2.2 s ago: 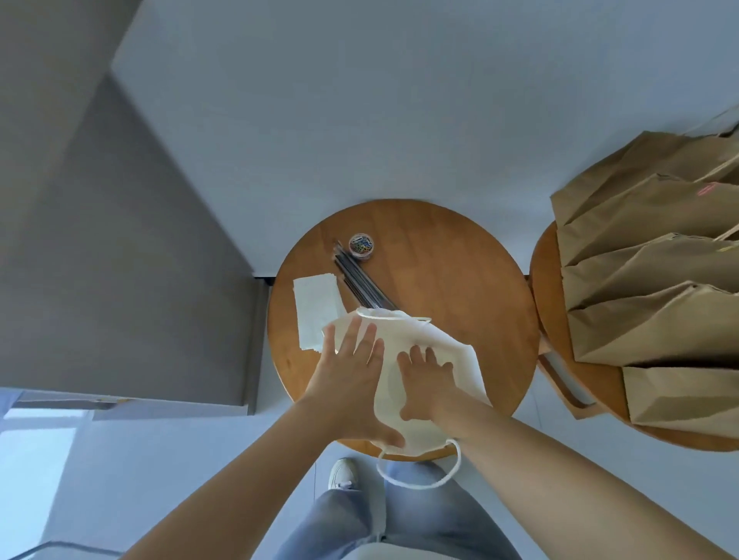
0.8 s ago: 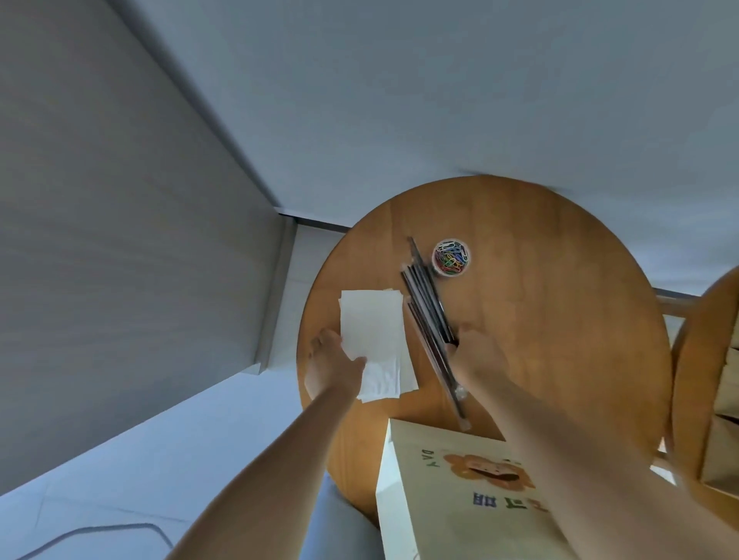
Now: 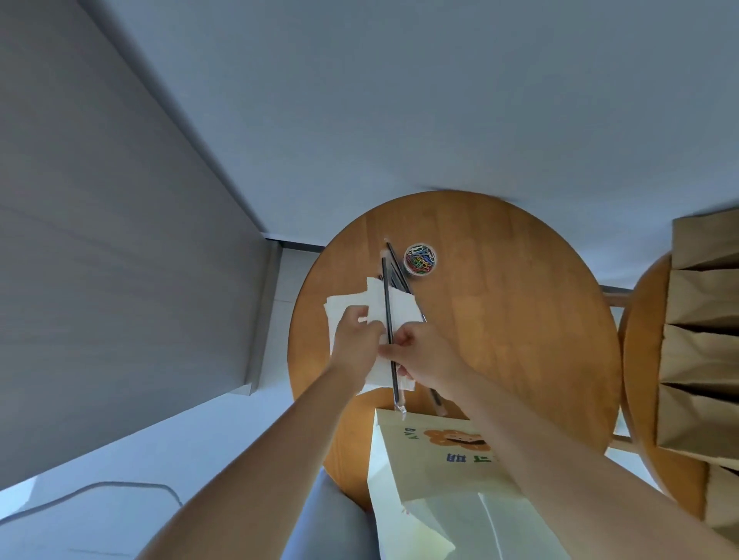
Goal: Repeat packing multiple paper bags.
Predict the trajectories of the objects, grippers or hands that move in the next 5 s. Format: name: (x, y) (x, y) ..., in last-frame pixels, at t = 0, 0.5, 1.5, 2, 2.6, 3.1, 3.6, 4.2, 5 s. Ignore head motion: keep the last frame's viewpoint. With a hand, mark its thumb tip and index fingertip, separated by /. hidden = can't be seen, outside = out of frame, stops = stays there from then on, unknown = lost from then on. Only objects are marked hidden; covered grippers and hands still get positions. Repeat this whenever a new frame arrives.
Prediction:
cream cartoon-print paper bag: (450, 491) (450, 491) (454, 464) (464, 463) (464, 463) (464, 463) (464, 463) (464, 463) (450, 469)
white paper napkin: (395, 323) (537, 385) outside hidden hidden hidden hidden hidden hidden
wrapped black straw: (390, 329) (519, 385) outside outside outside outside outside outside hidden
small paper clip: hidden hidden hidden hidden hidden hidden (418, 268) (612, 522) outside
left hand: (379, 321)/(377, 308) (527, 367)/(525, 325) outside/(445, 521) (427, 450)/(427, 409) (386, 281)/(391, 295) (377, 285)/(382, 295) (387, 303)/(392, 316) outside/(489, 468) (503, 505)/(475, 512)
right hand: (379, 347)/(397, 349) (555, 367)/(531, 337) outside (668, 495)/(668, 525) (435, 265)/(426, 268) (424, 261)/(410, 269) (415, 270)/(416, 265) (585, 476)/(576, 465) outside

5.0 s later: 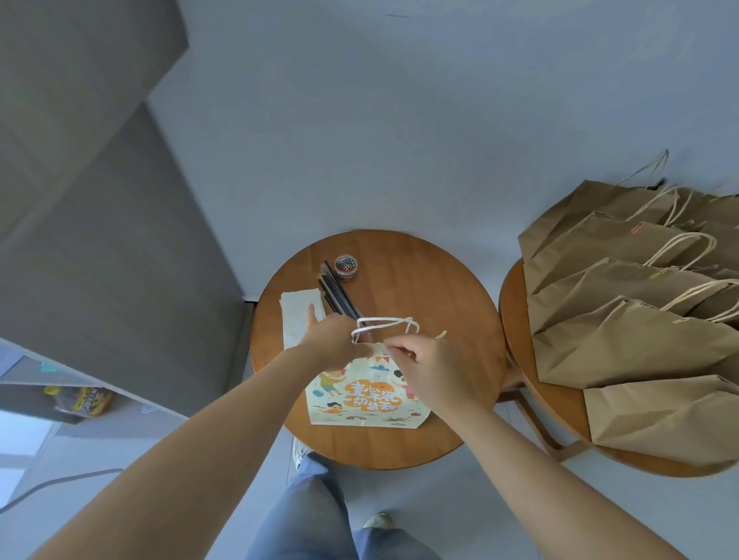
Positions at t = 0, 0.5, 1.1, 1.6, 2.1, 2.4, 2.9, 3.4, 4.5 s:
cream cartoon-print paper bag: (369, 387) (370, 388) (367, 381) (408, 313) (427, 236) (422, 233) (421, 239) (431, 212) (395, 228)
small paper clip: (385, 345) hidden hidden hidden hidden (435, 177) (435, 177) hidden hidden
left hand: (373, 338)/(359, 348) (376, 339)/(362, 343) (368, 325)/(367, 330) (408, 241)/(406, 250) (423, 176)/(429, 186) (418, 177)/(426, 183) (421, 183)/(426, 187) (424, 164)/(419, 146) outside
right hand: (391, 346)/(381, 341) (383, 329)/(377, 325) (396, 340)/(398, 338) (470, 255)/(474, 264) (480, 184)/(483, 192) (461, 200)/(468, 189) (450, 234)/(445, 226) (466, 160)/(457, 162) outside

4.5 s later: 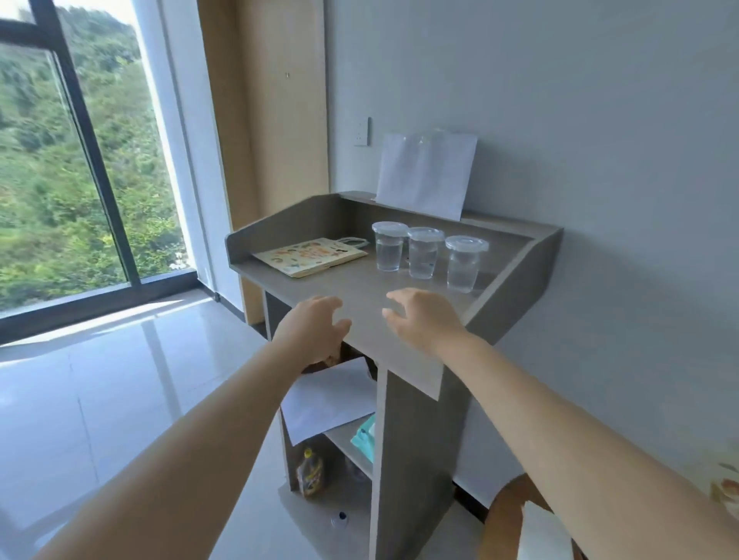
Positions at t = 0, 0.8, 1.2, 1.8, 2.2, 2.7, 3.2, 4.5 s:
cream cartoon-print paper bag: (309, 255) (309, 255) (303, 251) (299, 247) (317, 298) (299, 445) (352, 523) outside
left hand: (347, 315)/(339, 296) (297, 271)/(292, 270) (298, 267)/(291, 274) (280, 243)/(285, 240) (281, 258)/(291, 252) (263, 372)/(306, 376) (302, 503)/(361, 529) (583, 532)/(571, 535)
right hand: (387, 306)/(389, 289) (312, 274)/(320, 277) (302, 267)/(305, 274) (312, 247)/(328, 233) (334, 278)/(340, 263) (328, 340)/(352, 369) (343, 479)/(363, 466) outside

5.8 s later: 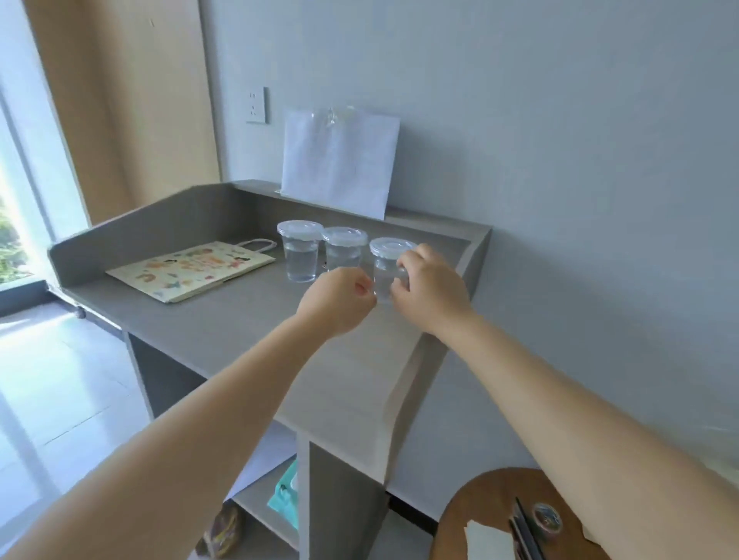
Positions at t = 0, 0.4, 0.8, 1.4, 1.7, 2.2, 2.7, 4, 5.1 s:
clear lidded plastic cup: (389, 266) (389, 273) (396, 274) (386, 295) (362, 324) (347, 466) outside hidden outside
left hand: (366, 294)/(372, 291) (368, 279)/(359, 272) (398, 279)/(384, 269) (397, 302)/(377, 288) (377, 340)/(355, 320) outside/(349, 474) outside outside outside
right hand: (401, 274)/(401, 262) (379, 253)/(391, 243) (377, 256)/(392, 249) (352, 263)/(380, 255) (322, 299)/(355, 280) (275, 490)/(344, 386) outside outside outside

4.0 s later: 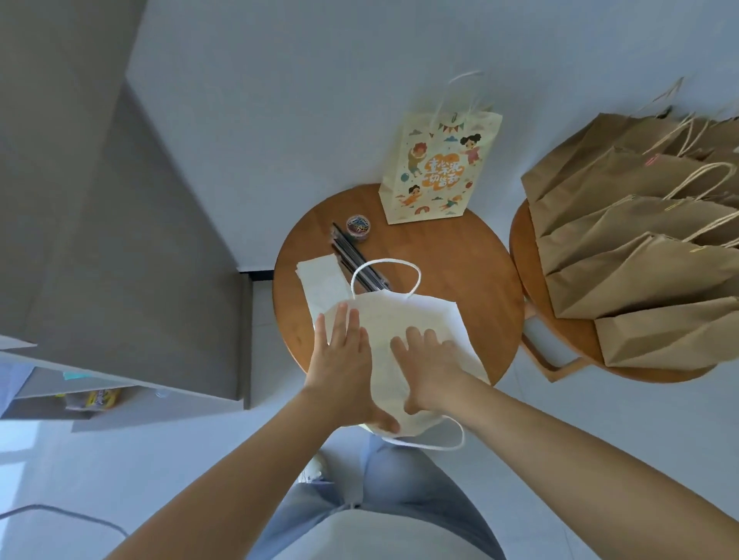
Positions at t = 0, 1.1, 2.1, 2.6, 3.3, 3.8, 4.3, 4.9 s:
white paper napkin: (323, 285) (323, 285) (326, 286) (327, 288) (331, 260) (414, 217) (524, 274) hidden
wrapped black straw: hidden hidden (363, 270) (345, 280) (333, 266) (405, 219) (511, 252) (376, 362)
left hand: (404, 411)/(380, 311) (338, 272)/(343, 272) (322, 293)/(307, 288) (323, 301)/(311, 296) (334, 247)/(330, 257) (420, 218)/(420, 218) (369, 322)/(358, 303) (323, 354)/(315, 302)
right hand: (406, 404)/(396, 340) (400, 238)/(394, 244) (373, 268)/(375, 275) (359, 290)/(362, 296) (335, 286)/(349, 287) (405, 201)/(398, 183) (528, 265)/(544, 274) (382, 358)/(382, 322)

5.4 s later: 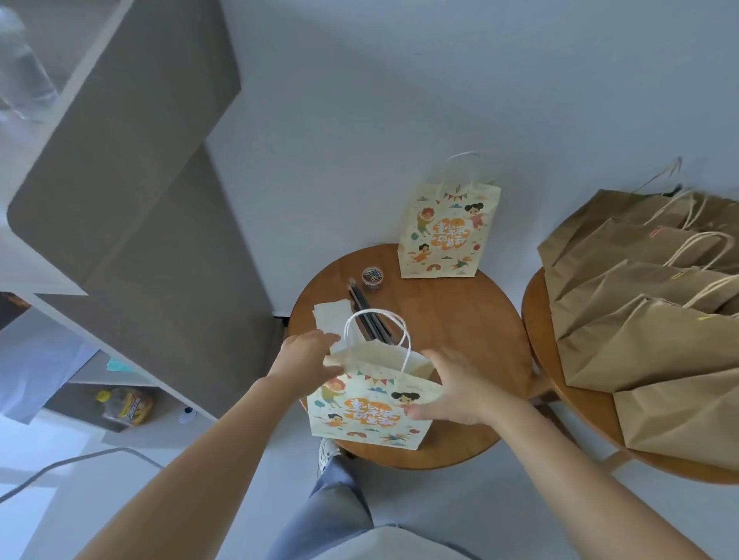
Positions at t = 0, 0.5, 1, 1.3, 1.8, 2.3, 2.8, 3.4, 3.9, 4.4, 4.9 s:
cream cartoon-print paper bag: (372, 398) (384, 398) (393, 398) (393, 398) (393, 398) (393, 398) (393, 398) (393, 398) (392, 398) (382, 401) (383, 399)
small paper clip: hidden hidden hidden hidden hidden hidden (370, 271) (393, 294) (439, 331) (388, 349) (391, 354)
left hand: (346, 364)/(337, 325) (346, 356)/(343, 355) (345, 286)/(347, 299) unknown
right hand: (411, 410)/(417, 353) (442, 358)/(451, 364) (400, 284)/(396, 292) unknown

